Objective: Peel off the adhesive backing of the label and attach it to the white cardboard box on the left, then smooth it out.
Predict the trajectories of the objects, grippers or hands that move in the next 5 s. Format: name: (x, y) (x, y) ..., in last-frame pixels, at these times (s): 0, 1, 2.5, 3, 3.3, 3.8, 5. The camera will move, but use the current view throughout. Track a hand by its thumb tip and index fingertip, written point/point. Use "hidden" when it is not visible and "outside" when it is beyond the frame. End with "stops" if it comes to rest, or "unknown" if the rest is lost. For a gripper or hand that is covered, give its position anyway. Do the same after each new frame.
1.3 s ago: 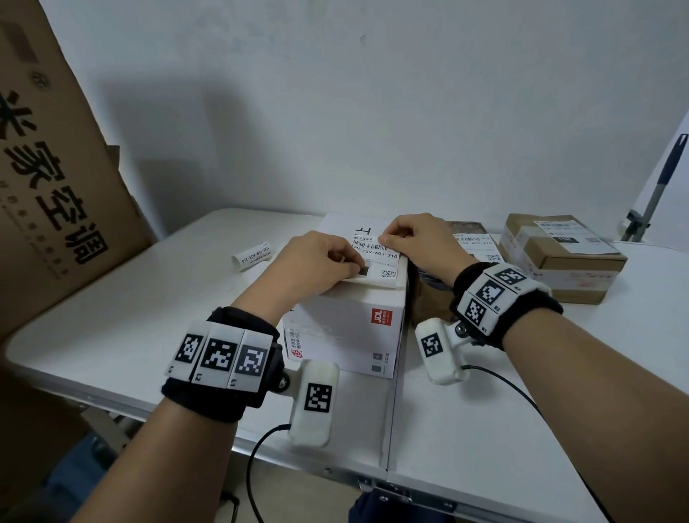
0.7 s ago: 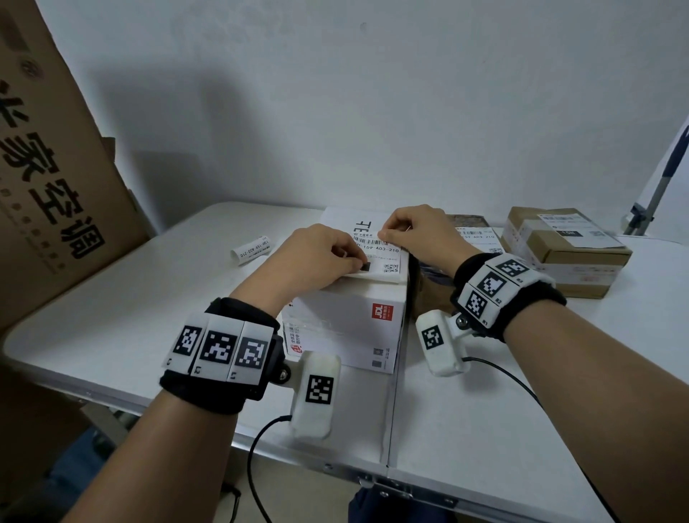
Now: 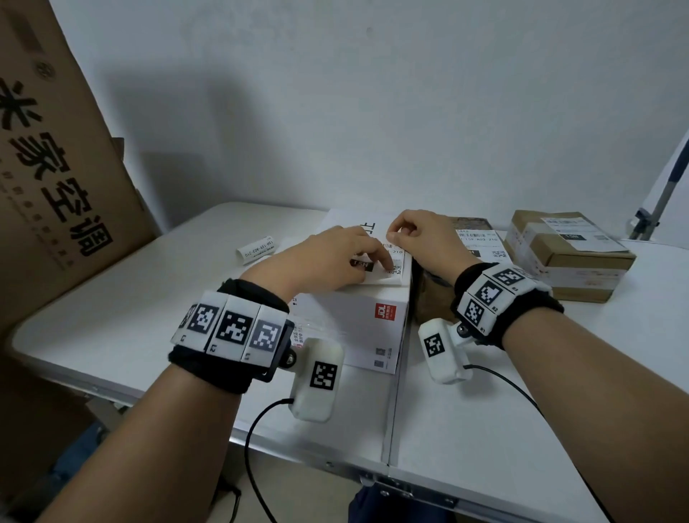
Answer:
white printed shipping label: (380, 252) (365, 260) (374, 254) (359, 260) (349, 276) (354, 273) (362, 267)
left hand: (360, 271)/(393, 266) (357, 275)/(318, 243) (355, 271)/(322, 244) (335, 275)/(324, 230) (328, 276)/(307, 226) (327, 277)/(308, 233) (331, 274)/(311, 234)
right hand: (387, 234)/(387, 235) (344, 251)/(330, 233) (400, 232)/(405, 215) (369, 220)/(361, 202) (328, 258)/(322, 235) (330, 239)/(330, 223) (376, 235)/(377, 215)

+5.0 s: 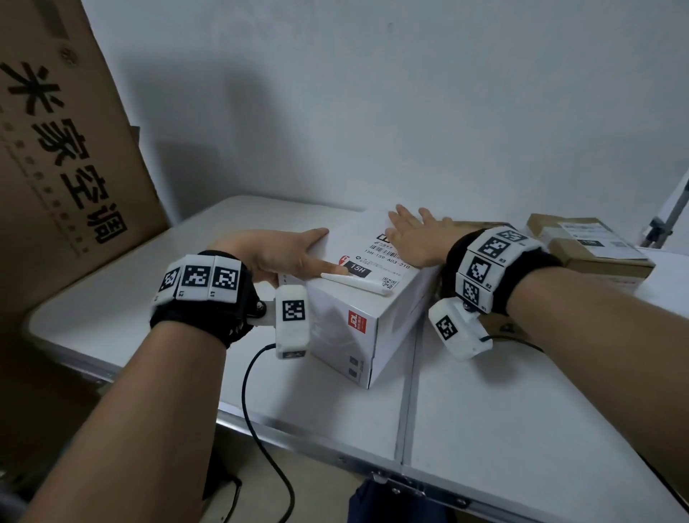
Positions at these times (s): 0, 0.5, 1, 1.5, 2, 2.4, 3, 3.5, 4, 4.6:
white printed shipping label: (377, 264) (382, 255) (375, 254) (377, 249) (378, 254) (381, 252) (379, 235) (390, 246) (392, 249) (394, 253)
left hand: (349, 270)/(328, 230) (367, 267)/(344, 224) (363, 266)/(349, 234) (366, 271)/(351, 236) (368, 271)/(348, 237) (371, 267)/(350, 232) (332, 234)/(350, 242) (331, 226)/(348, 249) (332, 216)/(342, 240) (328, 234)/(331, 234)
right hand: (392, 233)/(393, 214) (390, 230)/(386, 212) (391, 253)/(380, 226) (373, 269)/(373, 241) (383, 291)/(382, 257) (396, 247)/(392, 225) (341, 255)/(350, 228) (323, 265)/(338, 235) (321, 274)/(331, 243) (330, 284)/(344, 248)

